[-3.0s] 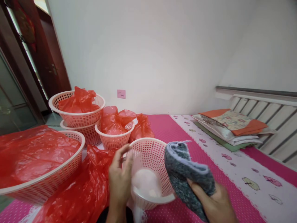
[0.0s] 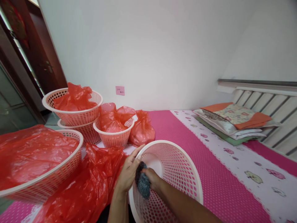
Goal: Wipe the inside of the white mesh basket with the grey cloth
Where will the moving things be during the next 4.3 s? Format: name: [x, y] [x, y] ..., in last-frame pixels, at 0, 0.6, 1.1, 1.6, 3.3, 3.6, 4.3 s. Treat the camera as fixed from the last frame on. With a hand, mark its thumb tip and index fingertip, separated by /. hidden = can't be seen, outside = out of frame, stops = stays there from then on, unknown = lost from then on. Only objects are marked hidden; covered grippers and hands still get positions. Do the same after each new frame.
grey cloth: hidden hidden [149, 199] outside [148, 190] [148, 198] outside
empty white mesh basket: [165, 185] [165, 186] [165, 189] [165, 189] [167, 190] [167, 190] [166, 187]

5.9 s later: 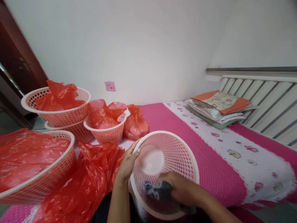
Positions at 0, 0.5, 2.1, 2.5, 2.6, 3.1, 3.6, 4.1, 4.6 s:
grey cloth: [160, 192] [147, 165] [143, 209] outside outside outside [162, 164] hidden hidden
right hand: [170, 193]/[162, 193] [141, 163]/[141, 164] [151, 218]/[151, 216] outside unknown

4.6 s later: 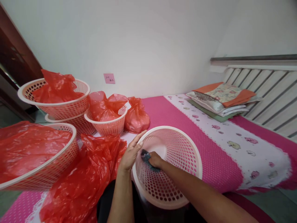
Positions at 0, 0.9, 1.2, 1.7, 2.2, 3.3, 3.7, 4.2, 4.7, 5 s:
grey cloth: hidden [150, 173] [150, 177] [149, 184] hidden [152, 163] [149, 160] [148, 161] [150, 165] [153, 172]

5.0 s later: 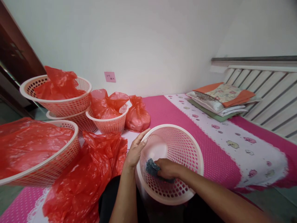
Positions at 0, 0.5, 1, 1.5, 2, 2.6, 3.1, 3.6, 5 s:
grey cloth: [154, 169] [159, 188] [188, 166] [189, 148] [184, 148] [185, 151] [196, 151] [150, 150] [154, 170]
empty white mesh basket: [170, 164] [170, 165] [167, 163] [167, 161] [166, 161] [164, 158] [168, 161] [169, 161] [166, 159]
left hand: [148, 139]/[150, 129] [148, 140]/[150, 130] [146, 139]/[148, 131] [144, 138]/[146, 131] [145, 139]/[145, 134] [159, 182]/[156, 174] [176, 196]/[175, 190] [177, 195]/[173, 181] [179, 202]/[174, 186]
right hand: [160, 174]/[155, 173] [165, 194]/[160, 191] [191, 160]/[188, 158] [190, 149]/[189, 143] [187, 150]/[185, 144] [187, 153]/[187, 149] [197, 155]/[198, 148] [155, 152]/[153, 149] [161, 176]/[156, 170]

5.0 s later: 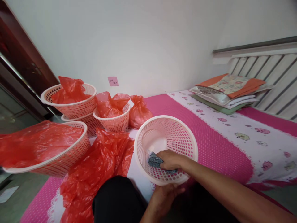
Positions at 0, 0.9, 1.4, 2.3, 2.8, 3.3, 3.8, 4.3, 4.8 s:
grey cloth: [157, 162] [161, 174] [171, 156] [190, 144] [165, 140] [154, 148] [152, 149] [152, 151] [154, 155]
empty white mesh basket: [166, 150] [166, 150] [164, 149] [160, 146] [168, 148] [167, 147] [167, 148] [166, 147] [165, 146]
left hand: [178, 186]/[174, 174] [175, 180]/[174, 170] [172, 181]/[171, 170] [171, 174]/[174, 171] [174, 177]/[177, 174] stops
right hand: [163, 166]/[159, 163] [165, 176]/[162, 174] [173, 150]/[170, 147] [189, 141]/[190, 141] [168, 143]/[165, 140] [161, 156]/[156, 149] [159, 156]/[153, 149] [160, 158]/[154, 153] [162, 161]/[155, 160]

